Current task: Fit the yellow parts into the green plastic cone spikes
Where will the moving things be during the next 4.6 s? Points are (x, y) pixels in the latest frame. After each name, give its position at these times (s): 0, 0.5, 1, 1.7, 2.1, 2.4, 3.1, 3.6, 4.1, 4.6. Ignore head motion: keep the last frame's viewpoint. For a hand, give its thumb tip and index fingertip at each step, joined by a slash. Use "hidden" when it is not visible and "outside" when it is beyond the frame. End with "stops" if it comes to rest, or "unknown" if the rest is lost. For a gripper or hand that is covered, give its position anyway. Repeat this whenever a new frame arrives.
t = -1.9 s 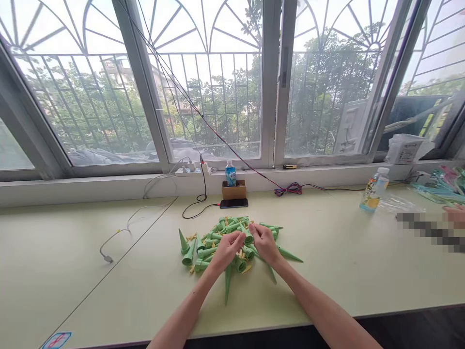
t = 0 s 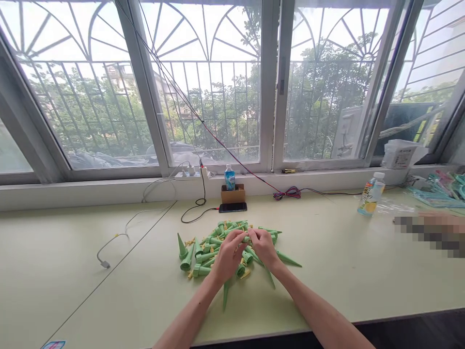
green plastic cone spike: (246, 238) (242, 235) (240, 233) stops
left hand: (246, 243)/(253, 234) (243, 237)/(248, 233) (242, 237)/(247, 231) (241, 233)/(246, 238) (240, 234)/(241, 246) stops
right hand: (249, 228)/(257, 242) (247, 229)/(253, 242) (245, 233)/(251, 246) (243, 237)/(252, 248) (242, 239)/(252, 250) (242, 241)/(253, 250) (242, 241)/(254, 249) (242, 241)/(254, 250) stops

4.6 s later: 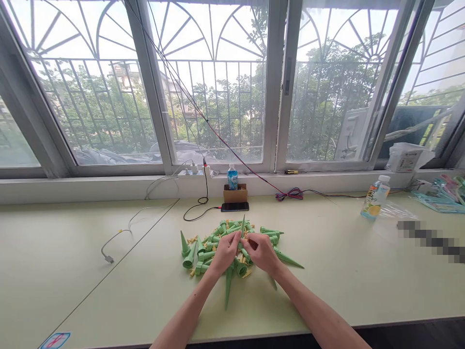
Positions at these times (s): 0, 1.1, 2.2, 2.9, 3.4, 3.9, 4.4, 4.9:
green plastic cone spike: (243, 230) (232, 232) (235, 239) hidden hidden hidden hidden hidden
green plastic cone spike: (228, 285) (228, 285) (228, 285) (228, 285) (228, 285) (222, 277) (225, 259) (227, 257)
left hand: (242, 233)/(243, 245) (241, 233)/(238, 231) (241, 235)/(242, 238) (245, 236)/(245, 244) (242, 261)/(233, 257) (227, 269)/(222, 266) (225, 257)/(224, 256) (229, 246)/(227, 251)
right hand: (243, 239)/(252, 250) (255, 226)/(255, 233) (256, 228)/(254, 234) (257, 227)/(255, 234) (258, 238)/(257, 242) (259, 249)/(259, 249) (258, 248)/(258, 251) (257, 248)/(256, 252)

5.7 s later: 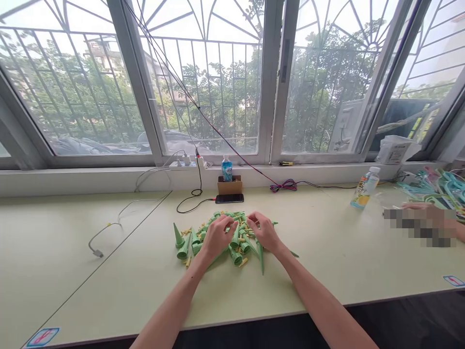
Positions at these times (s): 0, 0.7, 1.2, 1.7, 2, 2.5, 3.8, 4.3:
left hand: (236, 222)/(234, 228) (242, 230)/(241, 233) (239, 226)/(241, 230) (237, 222)/(238, 229) (239, 228)/(236, 232) (241, 237)/(241, 233) (232, 218)/(231, 215) (233, 219)/(232, 216)

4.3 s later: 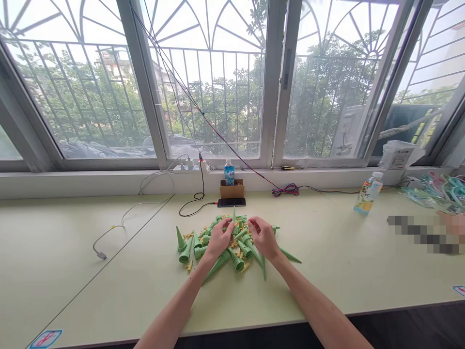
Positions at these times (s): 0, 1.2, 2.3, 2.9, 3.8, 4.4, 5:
left hand: (235, 222)/(235, 220) (239, 224)/(236, 229) (241, 225)/(238, 226) (242, 226)/(242, 228) stops
right hand: (250, 222)/(247, 226) (246, 226)/(244, 228) (244, 229)/(242, 230) (244, 230)/(241, 230) (244, 227)/(248, 239) (243, 230)/(243, 234) (244, 227)/(246, 237)

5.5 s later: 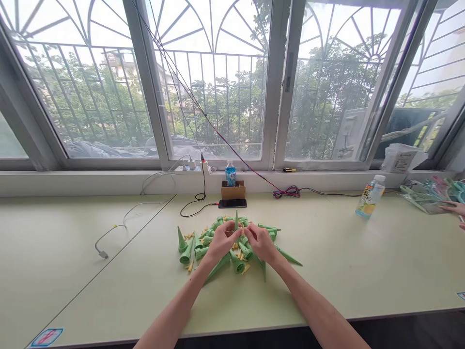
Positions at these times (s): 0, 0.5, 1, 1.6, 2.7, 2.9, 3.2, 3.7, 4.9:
left hand: (244, 230)/(243, 229) (244, 229)/(243, 229) (244, 228)/(242, 230) (243, 228)/(241, 230) (243, 228)/(241, 231) (242, 228)/(240, 232) (242, 229)/(241, 232) (242, 227)/(238, 233) (242, 228)/(236, 235)

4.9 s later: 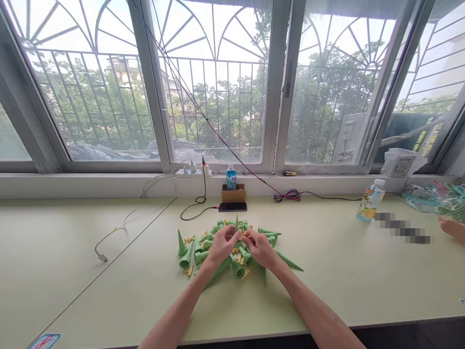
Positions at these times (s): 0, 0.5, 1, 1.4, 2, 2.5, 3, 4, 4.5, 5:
left hand: (243, 232)/(237, 239) (242, 231)/(237, 237) (242, 231)/(236, 239) (242, 231)/(235, 240) (242, 231)/(234, 240) (243, 233)/(240, 238) (243, 233)/(243, 235) (242, 233)/(243, 233) (242, 232)/(243, 232) (238, 226)/(239, 224)
right hand: (244, 238)/(246, 244) (243, 239)/(243, 239) (244, 239)/(246, 243) (244, 238)/(245, 243) (244, 239)/(246, 244) (244, 239)/(247, 245) (244, 237)/(247, 245) (244, 239)/(246, 245) (244, 236)/(246, 243) (248, 229)/(249, 238)

